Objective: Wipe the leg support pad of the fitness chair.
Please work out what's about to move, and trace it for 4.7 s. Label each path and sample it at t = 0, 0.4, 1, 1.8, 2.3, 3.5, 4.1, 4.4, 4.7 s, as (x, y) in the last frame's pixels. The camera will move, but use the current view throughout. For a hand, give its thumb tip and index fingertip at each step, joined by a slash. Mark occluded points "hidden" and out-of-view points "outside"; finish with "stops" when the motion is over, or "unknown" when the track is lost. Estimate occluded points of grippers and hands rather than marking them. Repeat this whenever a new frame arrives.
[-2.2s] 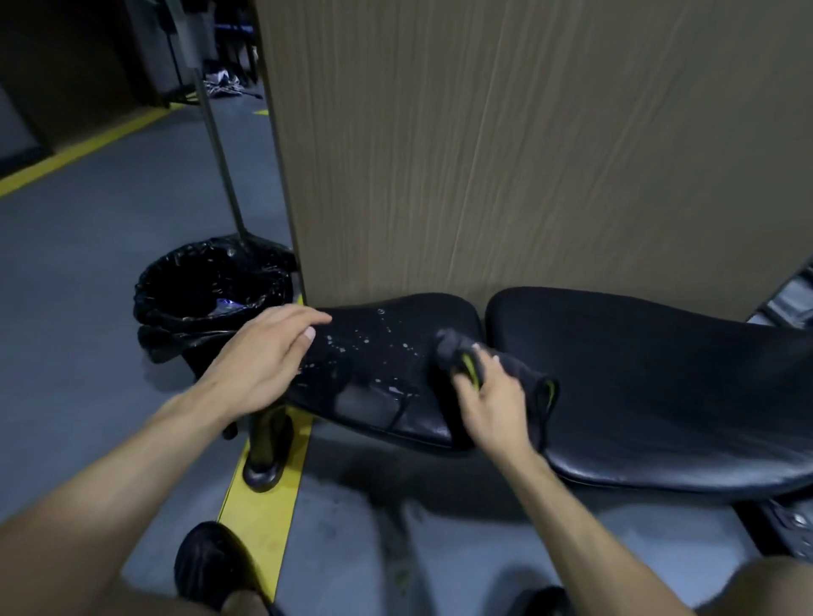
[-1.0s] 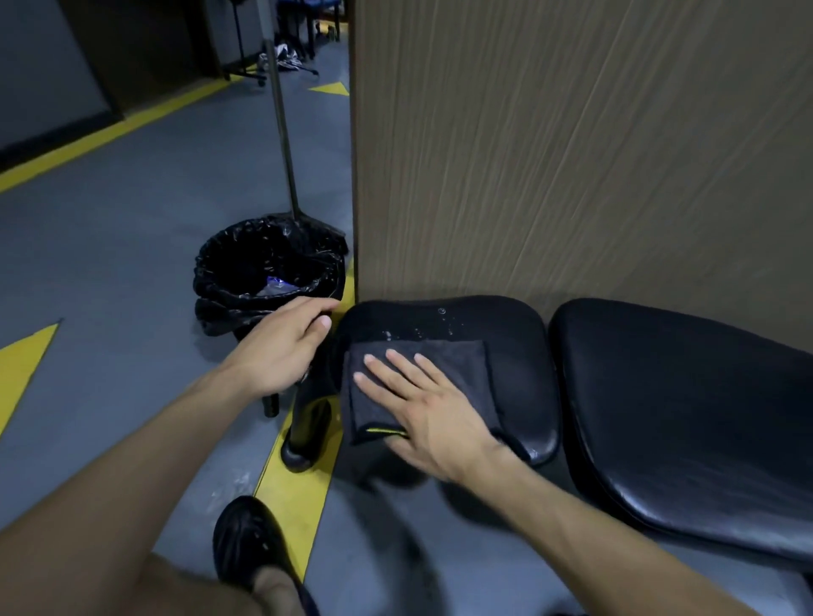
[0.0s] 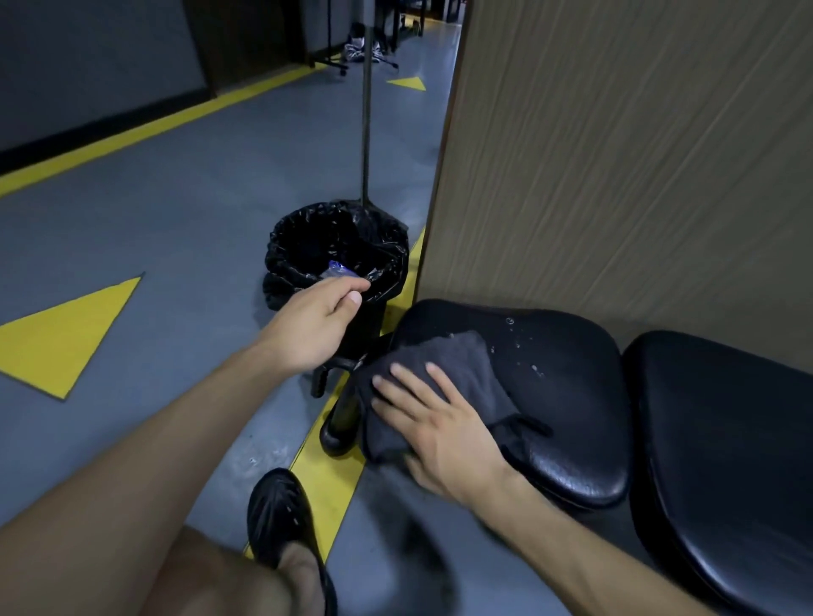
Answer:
dark gray and yellow cleaning cloth: (442, 391) (442, 345) (476, 301) (543, 321) (605, 329) (587, 370) (600, 424) (592, 454) (598, 418)
left hand: (354, 290)/(367, 280) (360, 290)/(372, 279) (373, 272)/(384, 264) (393, 266)/(404, 261) (425, 269)/(435, 271) (449, 284)/(459, 284) (464, 317)/(473, 316) (392, 320)/(403, 324) (372, 344)/(383, 334)
right hand: (411, 458)/(387, 402) (399, 361)/(387, 325) (440, 285)/(441, 284) (490, 305)/(494, 305) (579, 319)/(580, 313) (545, 354)/(559, 330) (570, 421)/(584, 381) (542, 476)/(545, 414) (584, 401)/(597, 370)

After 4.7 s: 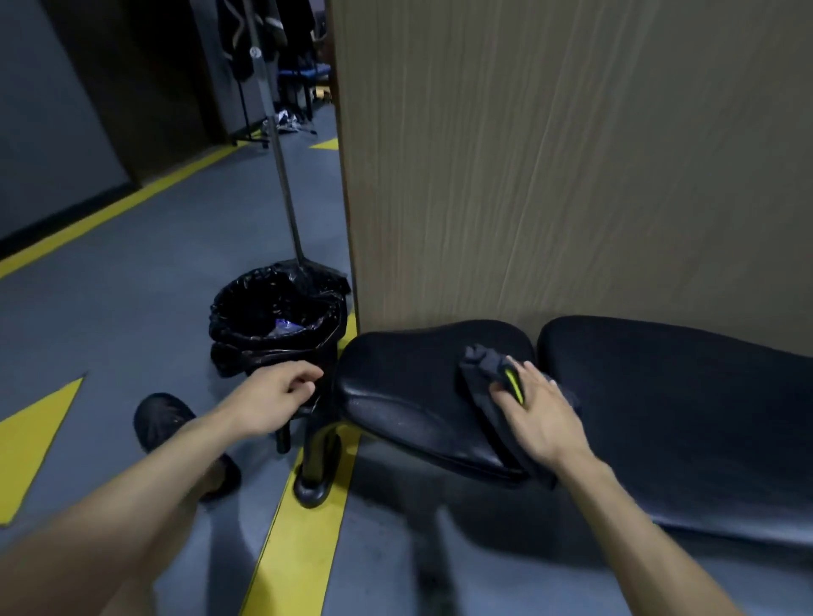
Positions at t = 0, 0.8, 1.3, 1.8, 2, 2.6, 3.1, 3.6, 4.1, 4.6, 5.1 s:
dark gray and yellow cleaning cloth: (514, 400) (496, 314) (450, 309) (370, 325) (392, 313) (334, 353) (348, 404) (366, 432) (417, 472) (387, 423) (371, 399)
left hand: (312, 383)/(323, 372) (341, 354)/(343, 344) (341, 352)/(344, 343) (343, 350)/(345, 343) (340, 349)/(343, 343) (281, 373)/(295, 373) (252, 377)/(270, 376) (236, 379)/(260, 377) (260, 387)/(284, 388) (274, 386)/(296, 388) (268, 388)/(290, 390)
right hand: (498, 388)/(507, 360) (481, 308)/(504, 311) (439, 303)/(458, 314) (349, 320)/(362, 325) (387, 313)/(400, 322) (302, 360)/(322, 359) (327, 460)/(344, 451) (348, 488)/(364, 478) (427, 459)/(446, 488) (328, 458)/(343, 393) (335, 434)/(316, 393)

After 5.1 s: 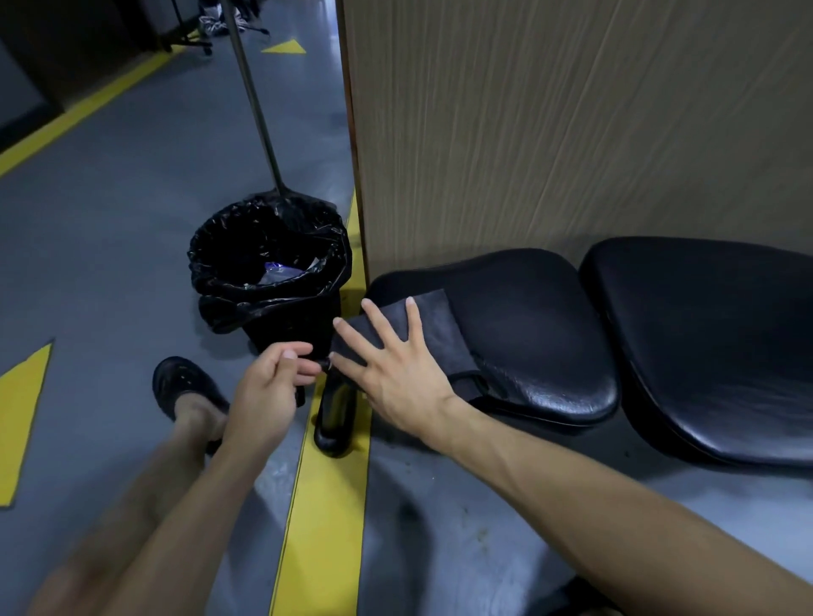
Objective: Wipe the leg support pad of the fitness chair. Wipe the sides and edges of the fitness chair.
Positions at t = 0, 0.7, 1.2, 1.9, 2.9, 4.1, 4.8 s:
dark gray and yellow cleaning cloth: (406, 349) (568, 412) (549, 404) (590, 437) (765, 436) (680, 420) (718, 450)
left hand: (287, 348)/(314, 348) (386, 349)/(413, 355) (461, 361)/(481, 370) (479, 348)/(501, 361) (594, 363)/(622, 388) (588, 312)/(608, 336) (628, 329)/(648, 352)
right hand: (370, 391)/(341, 348) (532, 431)/(514, 384) (503, 422)/(492, 374) (628, 422)/(642, 398) (756, 432)/(774, 381) (650, 443)/(654, 372) (679, 475)/(722, 394)

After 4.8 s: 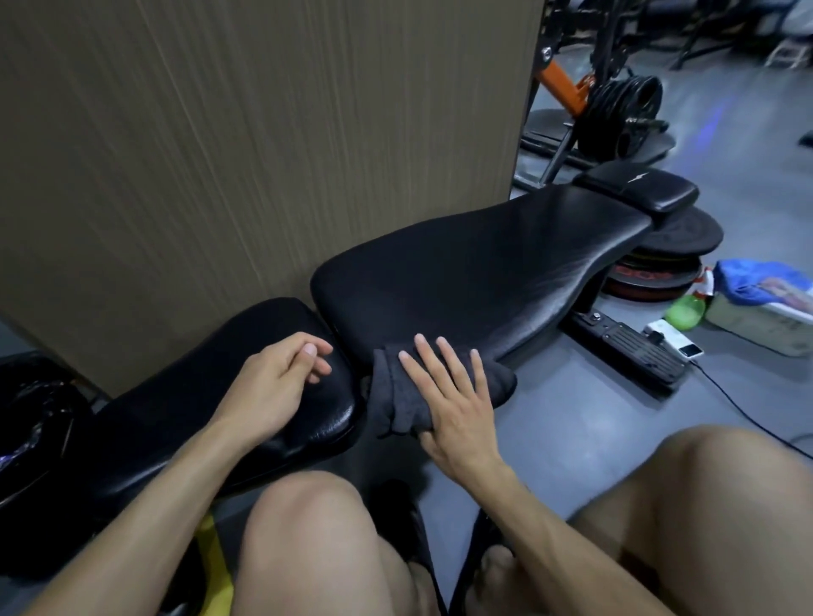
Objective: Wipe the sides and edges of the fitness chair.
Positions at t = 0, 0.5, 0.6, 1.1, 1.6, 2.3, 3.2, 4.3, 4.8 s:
dark gray and yellow cleaning cloth: (434, 390) (416, 401) (420, 395) (456, 376) (518, 338) (559, 305) (591, 267) (682, 212) (631, 191)
left hand: (311, 346)/(334, 355) (316, 330)/(339, 339) (312, 322)/(336, 331) (374, 300)/(393, 310) (460, 286)/(471, 284) (513, 272)/(517, 264) (521, 266)/(523, 262) (593, 216)/(591, 217) (587, 219)/(588, 217)
right hand: (429, 423)/(411, 350) (421, 383)/(428, 411) (429, 372)/(448, 395) (469, 355)/(519, 371) (523, 324)/(560, 333) (563, 272)/(580, 288) (610, 225)/(602, 257) (674, 187)/(674, 213) (615, 183)/(622, 167)

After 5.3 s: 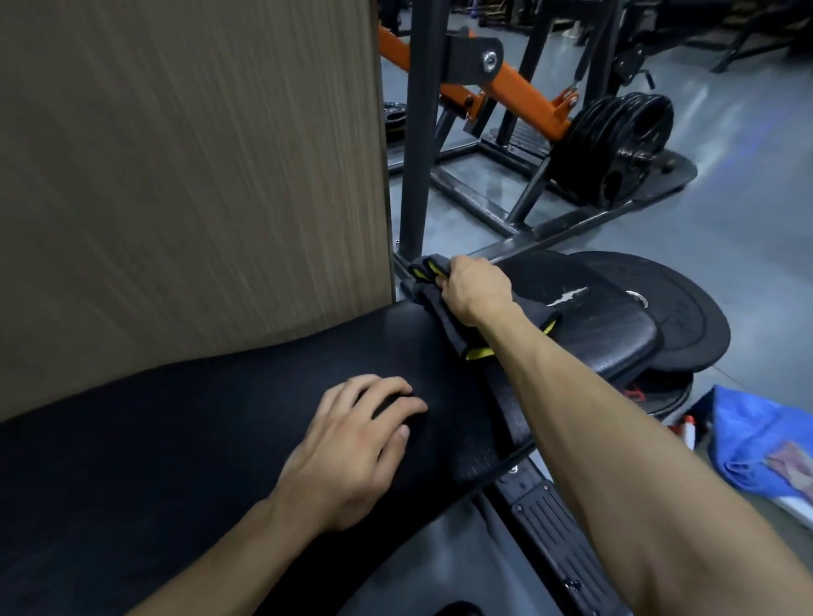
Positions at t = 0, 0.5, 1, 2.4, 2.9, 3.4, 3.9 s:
dark gray and yellow cleaning cloth: (473, 311) (540, 389) (652, 512) (680, 348) (619, 292) (585, 275) (590, 284)
left hand: (400, 428)/(420, 407) (403, 429)/(423, 410) (405, 431)/(422, 413) (507, 337)/(518, 317) stops
right hand: (442, 273)/(458, 273) (527, 348)/(542, 347) (652, 453)/(662, 484) (675, 312)/(660, 325) (602, 239)/(587, 263) (571, 240)/(560, 244) (568, 251)/(587, 264)

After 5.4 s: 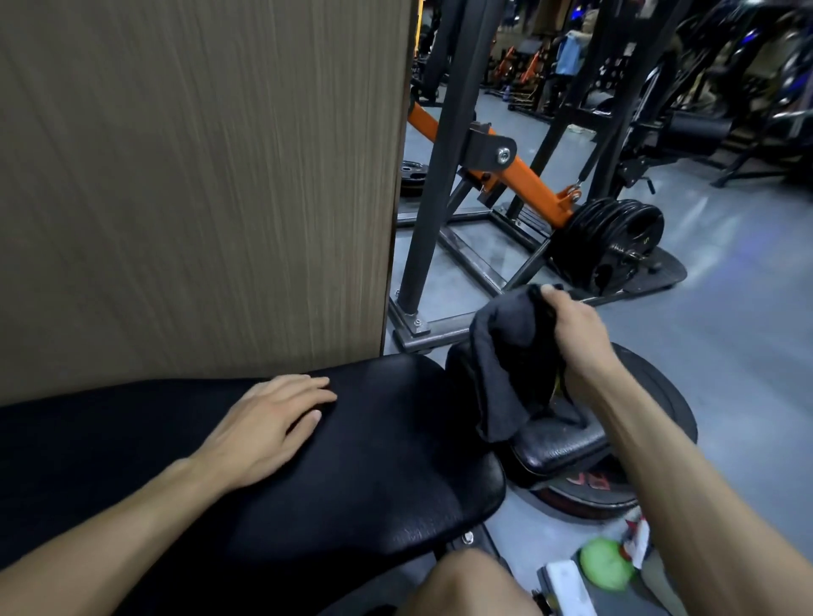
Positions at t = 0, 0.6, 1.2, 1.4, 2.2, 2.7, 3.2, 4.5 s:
dark gray and yellow cleaning cloth: (518, 358) (464, 388) (475, 388) (473, 396) (422, 375) (375, 368) (412, 367) (400, 372)
left hand: (317, 413)/(333, 397) (315, 412)/(333, 396) (315, 413)/(333, 397) (316, 412)/(333, 395) (316, 409)/(334, 392) (317, 407)/(334, 389) (317, 406)/(333, 389) (93, 511)/(113, 471)
right hand: (542, 286)/(527, 316) (471, 423)/(456, 365) (513, 416)/(497, 401) (479, 383)/(452, 355) (375, 349)/(413, 337) (318, 350)/(352, 356) (364, 349)/(403, 345) (354, 360)/(397, 350)

